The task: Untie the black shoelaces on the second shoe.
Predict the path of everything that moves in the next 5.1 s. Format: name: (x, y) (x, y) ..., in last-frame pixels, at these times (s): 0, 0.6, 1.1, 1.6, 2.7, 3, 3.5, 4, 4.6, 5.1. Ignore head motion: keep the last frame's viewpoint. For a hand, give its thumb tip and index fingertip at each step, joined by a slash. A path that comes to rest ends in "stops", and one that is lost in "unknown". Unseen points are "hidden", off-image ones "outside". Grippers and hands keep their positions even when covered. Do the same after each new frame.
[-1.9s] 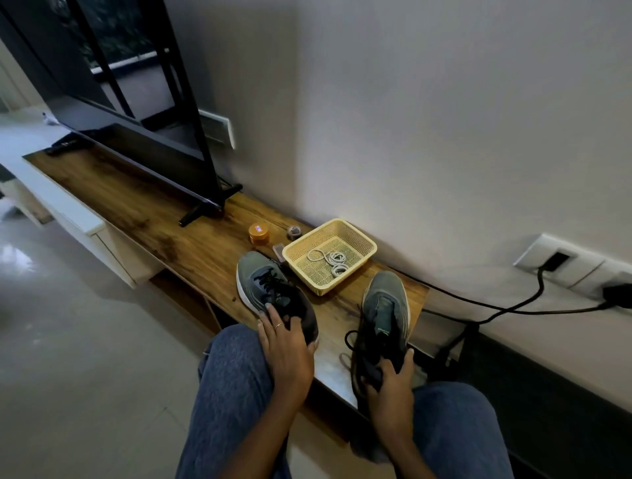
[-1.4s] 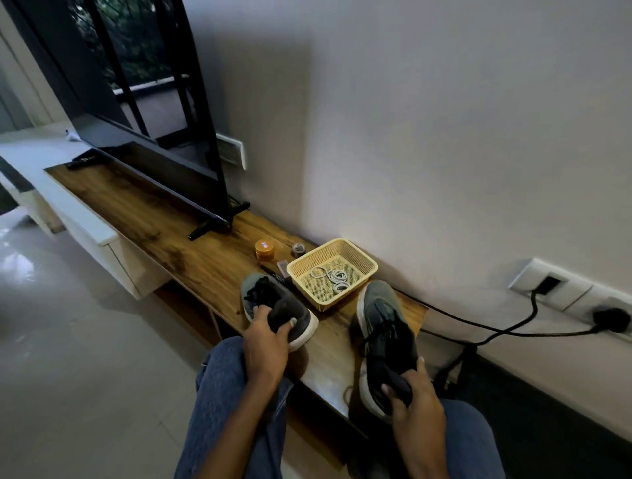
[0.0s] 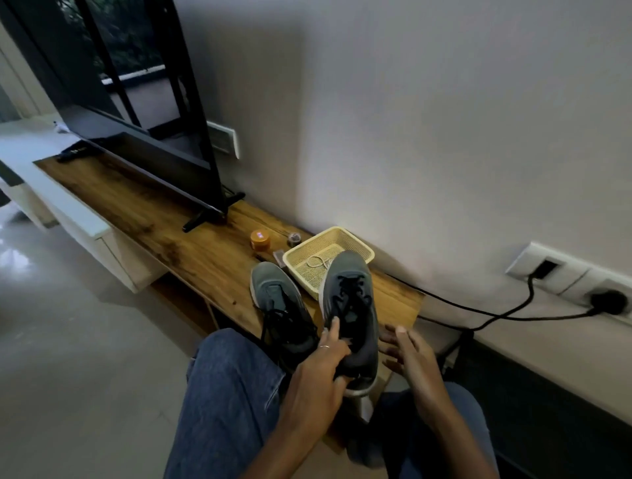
gray sneaker with black laces: (349, 316) (369, 312) (369, 318) (369, 318) (371, 320) (370, 320) (370, 322) (371, 319) (376, 319) (376, 321)
black shoelace: (350, 294) (372, 305) (373, 304) (375, 313) (387, 313) (385, 310) (381, 312) (381, 310) (384, 310) (386, 311)
left hand: (344, 370)/(354, 351) (373, 358)/(373, 337) (369, 304)/(361, 314) (330, 254)/(331, 264) (380, 311)/(376, 306) (379, 311)/(376, 307) (377, 311)/(375, 307) (372, 306)/(370, 304) (376, 299)/(374, 299) (385, 316)/(383, 310)
right hand: (395, 326)/(380, 326) (395, 330)/(388, 324) (391, 306)/(393, 315) (427, 289)/(420, 282) (423, 292)/(441, 282) (429, 307)/(473, 280) (379, 312)/(386, 314) (389, 316)/(392, 317) stops

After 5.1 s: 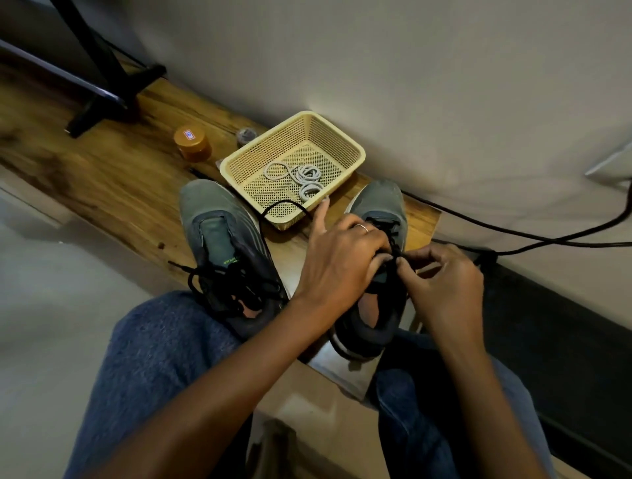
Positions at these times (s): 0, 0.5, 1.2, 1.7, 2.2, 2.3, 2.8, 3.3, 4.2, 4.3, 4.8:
gray sneaker with black laces: (375, 274) (378, 270) (377, 278) (399, 333) (396, 344) (400, 343) (391, 344) (393, 341) stops
black shoelace: (389, 249) (387, 245) (383, 254) (401, 301) (398, 310) stops
left hand: (388, 258)/(385, 250) (376, 241)/(377, 222) (364, 276)/(358, 279) (388, 332)/(379, 321) (387, 331)/(377, 315) (387, 328)/(380, 320) (378, 337)/(376, 317) (391, 334)/(385, 320) (396, 323)/(386, 316) (390, 324)/(384, 322) (384, 345)/(375, 316)
right hand: (399, 257)/(401, 259) (401, 254)/(403, 254) (398, 271)/(402, 269) (403, 327)/(408, 319) (398, 345)/(407, 322) (402, 347)/(410, 323) (404, 341)/(409, 323) (405, 341)/(410, 331) (408, 338)/(414, 337) (410, 337)/(415, 338) (416, 341)/(421, 341)

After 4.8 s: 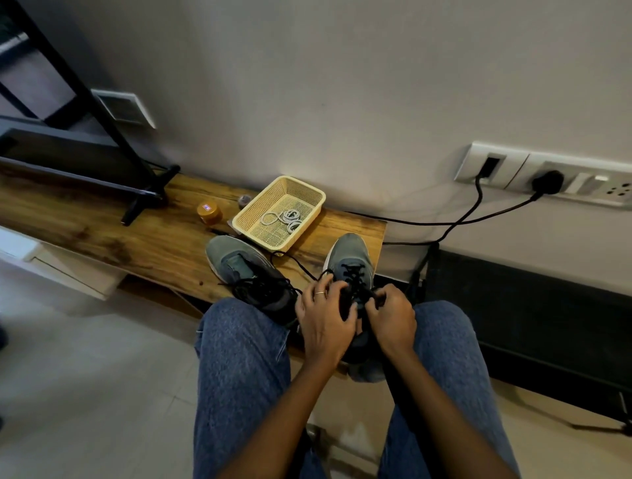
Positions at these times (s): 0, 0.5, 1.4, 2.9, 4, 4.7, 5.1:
left hand: (353, 303)/(345, 288) (346, 294)/(344, 297) (351, 298)/(350, 296) (350, 290)/(340, 289) (343, 280)/(338, 272) stops
right hand: (373, 297)/(377, 298) (373, 296)/(377, 298) (375, 296)/(379, 300) (358, 286)/(357, 286) (352, 285)/(356, 284) (351, 284)/(353, 277) (382, 276)/(382, 272)

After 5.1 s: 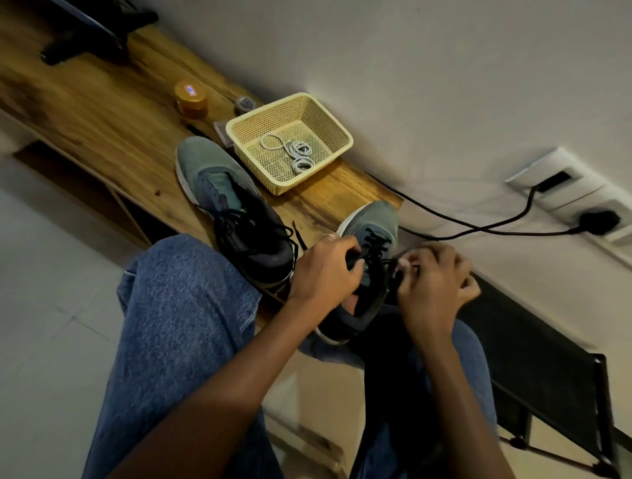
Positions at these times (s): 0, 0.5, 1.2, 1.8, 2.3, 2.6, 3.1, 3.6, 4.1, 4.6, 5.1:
left hand: (364, 255)/(360, 246) (363, 254)/(357, 244) (364, 247)/(356, 242) (362, 246)/(355, 246) (362, 245)/(355, 246) (364, 247)/(355, 248) (365, 246)/(357, 246) (365, 255)/(359, 254) (363, 256)/(363, 243) (370, 262)/(369, 251) (361, 271)/(371, 249)
right hand: (407, 264)/(409, 259) (370, 262)/(369, 258) (368, 258)/(371, 252) (397, 265)/(403, 255) (401, 262)/(403, 262) (378, 268)/(381, 256) (391, 263)/(393, 262) (370, 269)/(370, 266) (410, 279)/(410, 272) (369, 274)/(377, 272) (389, 278)/(387, 274)

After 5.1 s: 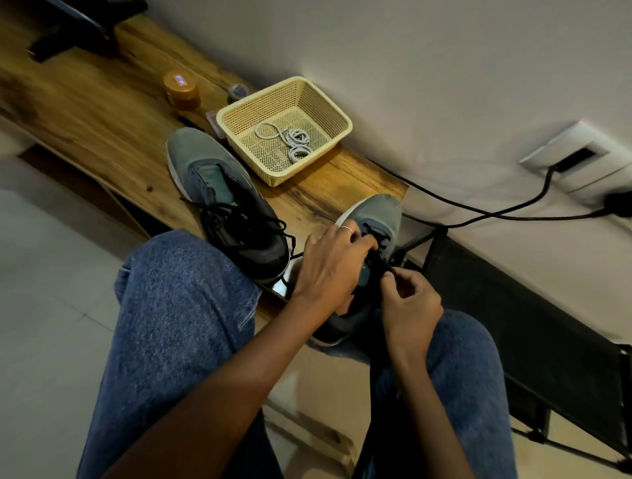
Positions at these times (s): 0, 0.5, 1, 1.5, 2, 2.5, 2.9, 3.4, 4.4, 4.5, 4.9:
black shoelace: (379, 253) (378, 254) (376, 252) (375, 250) (379, 257) (372, 246) (379, 256) (376, 248) (372, 247) stops
left hand: (362, 264)/(372, 240) (369, 256)/(365, 249) (370, 250)/(372, 230) (363, 230)/(360, 232) (373, 269)/(374, 258) (350, 218)/(346, 202) (374, 260)/(369, 257) (376, 246)/(377, 219) (370, 252)/(358, 206) (368, 261)/(360, 214) (363, 257)/(354, 217)
right hand: (390, 271)/(388, 266) (388, 273)/(385, 271) (387, 272)/(386, 272) (390, 271)/(388, 273) (387, 271)/(386, 275) (392, 273)/(390, 276) (387, 273)/(386, 275) (392, 270)/(390, 273) (386, 271)/(391, 252) (378, 268)/(380, 246) (372, 252)/(374, 248)

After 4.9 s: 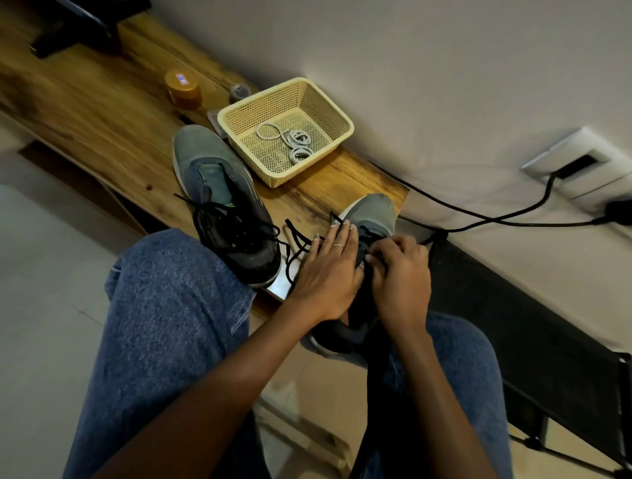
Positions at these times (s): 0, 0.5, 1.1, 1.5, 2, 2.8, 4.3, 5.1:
black shoelace: (367, 249) (375, 255) (374, 250) (375, 251) (378, 251) (373, 246) (373, 246) (381, 252)
left hand: (361, 260)/(353, 220) (365, 264)/(360, 223) (365, 251)/(366, 235) (363, 250)/(361, 234) (362, 250)/(361, 235) (358, 247)/(356, 223) (359, 249)/(355, 233) (358, 253)/(377, 226)
right hand: (371, 256)/(373, 251) (387, 262)/(383, 246) (388, 254)/(386, 251) (380, 258)/(387, 237) (422, 255)/(424, 252) (407, 253)/(412, 247) (398, 258)/(402, 249) (428, 261)/(430, 248)

